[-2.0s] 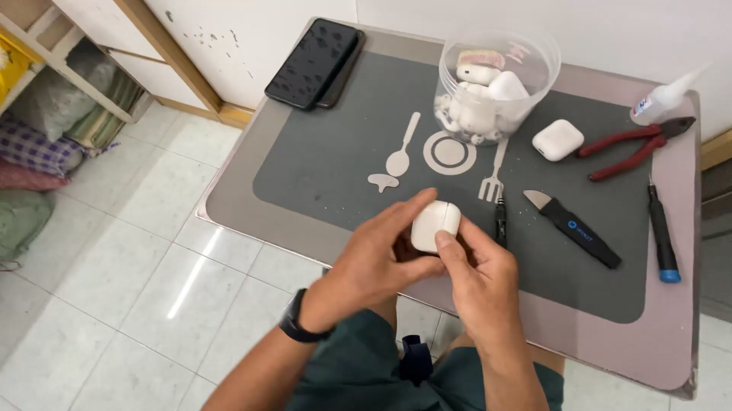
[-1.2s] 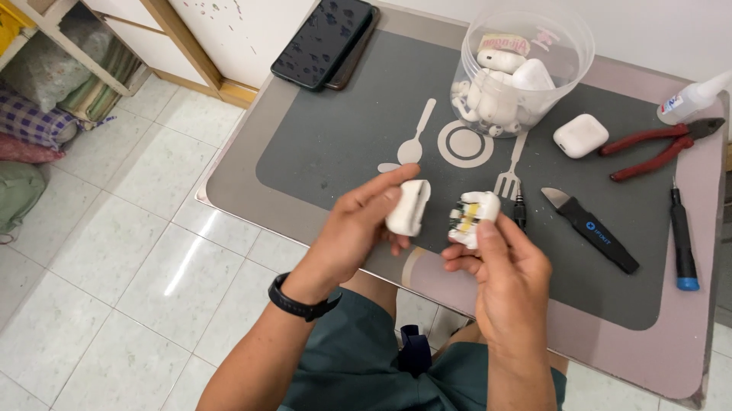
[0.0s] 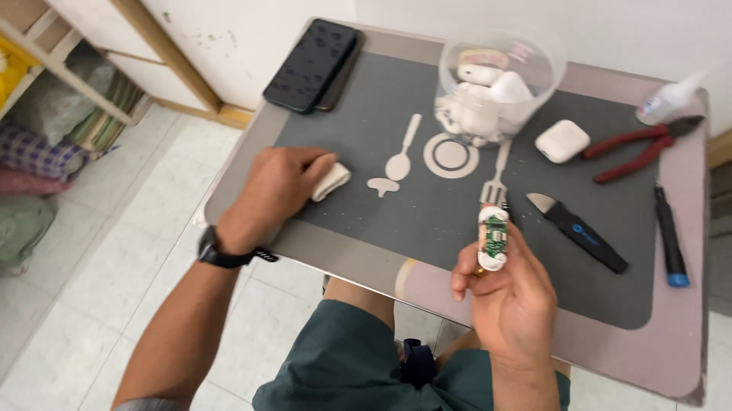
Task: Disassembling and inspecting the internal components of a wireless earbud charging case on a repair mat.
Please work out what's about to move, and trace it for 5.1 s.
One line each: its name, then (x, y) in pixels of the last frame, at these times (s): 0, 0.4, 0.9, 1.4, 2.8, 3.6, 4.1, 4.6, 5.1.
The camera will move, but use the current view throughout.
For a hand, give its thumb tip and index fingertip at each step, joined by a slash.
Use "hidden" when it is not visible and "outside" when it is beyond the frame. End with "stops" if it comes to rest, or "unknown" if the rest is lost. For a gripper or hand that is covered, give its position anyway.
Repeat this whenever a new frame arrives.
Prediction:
earbud case inner assembly with green circuit board: (493, 237) (474, 245) (434, 232) (431, 225) (438, 232) (441, 220) (439, 217) (448, 218) (448, 218)
white earbud case lid: hidden hidden (439, 247) (432, 242) (451, 246) (455, 242) (477, 258) (409, 278) (275, 196)
left hand: (329, 157)/(298, 174) (445, 270)/(461, 201) (421, 242)/(427, 208) (405, 234)/(412, 204) (414, 248)/(421, 218) (426, 242)/(426, 221) (424, 231)/(423, 206) (420, 289)/(427, 255) (287, 200)/(277, 201)
right hand: (512, 241)/(478, 218) (491, 247)/(444, 234) (468, 241)/(434, 237) (441, 246)/(429, 225) (439, 249)/(448, 219) (466, 247)/(455, 233) (486, 260)/(483, 249) (411, 284)/(413, 278) (500, 268)/(543, 252)

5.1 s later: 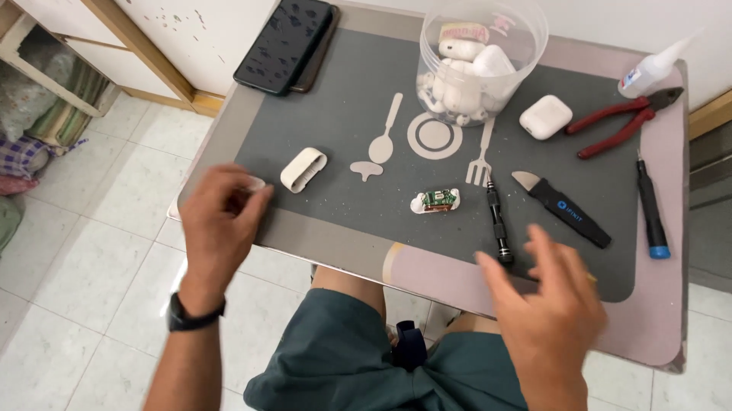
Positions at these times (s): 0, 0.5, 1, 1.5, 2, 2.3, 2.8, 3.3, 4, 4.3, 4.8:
earbud case inner assembly with green circuit board: (435, 201) (435, 201) (438, 214) (443, 225) (433, 258) (434, 261) (439, 240) (441, 219) stops
white earbud case lid: (254, 184) (235, 178) stops
slim black precision screwdriver: (498, 220) (534, 232) (572, 257) (584, 261) (565, 265) (564, 268) (561, 267) (570, 260) (519, 199) (521, 198) (510, 197)
left hand: (267, 188)/(256, 189) (235, 183)/(241, 194) (429, 239)/(442, 197) (428, 228)/(462, 184) (424, 258)/(427, 227) (423, 262)/(427, 230) (406, 228)/(472, 205) (413, 231)/(435, 190) (427, 229)/(431, 207) (427, 230)/(431, 206) (428, 229)/(430, 213)
right hand: (488, 248)/(530, 230) (554, 251)/(562, 250) (575, 247)/(589, 225) (565, 270)/(590, 212) (564, 270)/(576, 219) (562, 273)/(573, 220) (558, 267)/(567, 212) (557, 250)/(593, 206) (509, 187)/(532, 161) (509, 186)/(535, 159) (482, 192)/(485, 179)

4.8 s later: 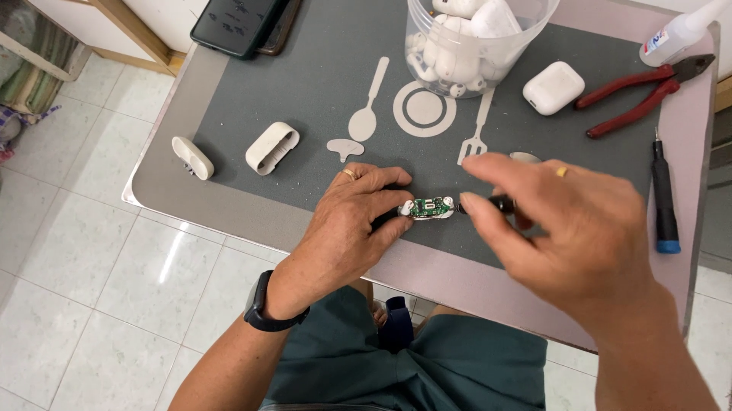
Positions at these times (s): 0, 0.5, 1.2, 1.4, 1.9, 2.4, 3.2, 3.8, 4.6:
slim black precision screwdriver: (499, 204) (486, 200) (456, 206) (490, 191) (467, 200) (471, 196) (477, 193) (486, 187) (475, 191)
right hand: (471, 183)/(474, 170) (468, 181)/(461, 178) (473, 179)/(446, 157) (457, 170)/(471, 178) (469, 188)/(426, 154) (482, 192)/(432, 143) (464, 169)/(444, 150) (463, 176)/(451, 141) (484, 191)/(437, 136)

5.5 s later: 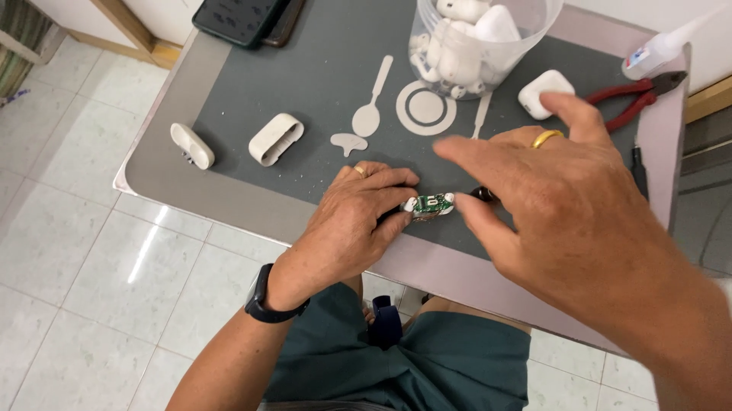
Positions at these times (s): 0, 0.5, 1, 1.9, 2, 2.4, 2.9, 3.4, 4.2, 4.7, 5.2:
slim black precision screwdriver: (483, 194) (486, 198) (490, 201) (495, 186) (490, 190) (498, 185) (501, 183) (508, 186) (580, 207) (572, 261) (517, 228)
left hand: (408, 212)/(417, 205) (411, 213)/(418, 199) (408, 214)/(417, 201) (410, 212)/(418, 204) (413, 212)/(420, 204) (410, 213)/(419, 201) (410, 213)/(418, 203) (411, 217)/(422, 189) (458, 203)/(454, 207) (424, 148)/(421, 148) (408, 219)/(414, 188)
right hand: (466, 196)/(448, 150) (446, 204)/(438, 194) (461, 180)/(465, 188) (484, 179)/(457, 145) (490, 196)/(449, 133) (478, 174)/(464, 148) (473, 183)/(464, 142) (483, 196)/(475, 130) (562, 190)/(612, 129) (590, 246)/(631, 222) (512, 202)/(548, 158)

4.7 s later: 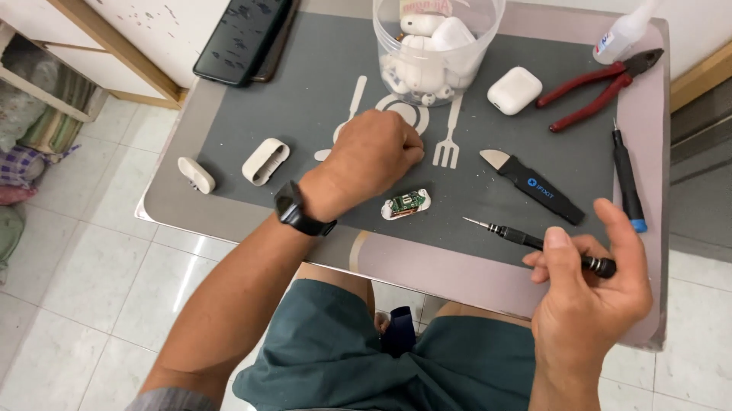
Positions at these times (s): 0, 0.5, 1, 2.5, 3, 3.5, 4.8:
earbud case inner assembly with green circuit board: (406, 204) (407, 206) (405, 203) (392, 208) (386, 206) hidden hidden
slim black precision screwdriver: (542, 245) (470, 216) (445, 205) (398, 189) hidden hidden hidden
left hand: (397, 153)/(389, 154) (383, 220)/(386, 190) (383, 216)/(386, 196) (380, 213)/(380, 207) (377, 211)/(376, 212) (379, 203)/(382, 212) (369, 216)/(350, 235)
right hand: (556, 229)/(595, 202) (464, 193)/(485, 147) (437, 184)/(450, 141) (376, 189)/(370, 166) (400, 190)/(350, 152) (406, 182)/(350, 162) (429, 195)/(371, 179)

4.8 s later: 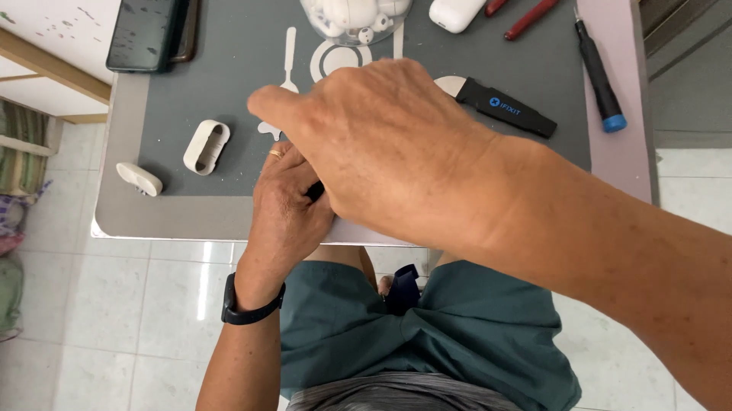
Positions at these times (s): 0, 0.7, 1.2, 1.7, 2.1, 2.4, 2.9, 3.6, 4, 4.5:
earbud case inner assembly with green circuit board: hidden hidden (341, 168) (347, 167) (348, 167) (351, 165) (355, 163) (354, 162) (361, 159) (361, 159)
slim black precision screwdriver: hidden hidden (337, 135) (344, 139) (344, 133) (338, 136) (339, 140) (344, 136) (399, 67) (462, 138)
left hand: (326, 180)/(307, 204) (339, 169)/(319, 203) (328, 174)/(335, 171) (334, 175)/(337, 165) (330, 175)/(330, 177) (335, 175)/(333, 171) (338, 177)/(337, 165) (342, 178)/(341, 148) (336, 142)/(335, 128) (345, 79)/(320, 99)
right hand: (375, 139)/(305, 136) (360, 126)/(347, 146) (312, 122)/(311, 122) (340, 130)/(299, 110) (323, 131)/(289, 104) (342, 144)/(276, 99) (358, 136)/(274, 95) (359, 128)/(286, 91) (387, 76)/(338, 1) (478, 136)/(468, 136)

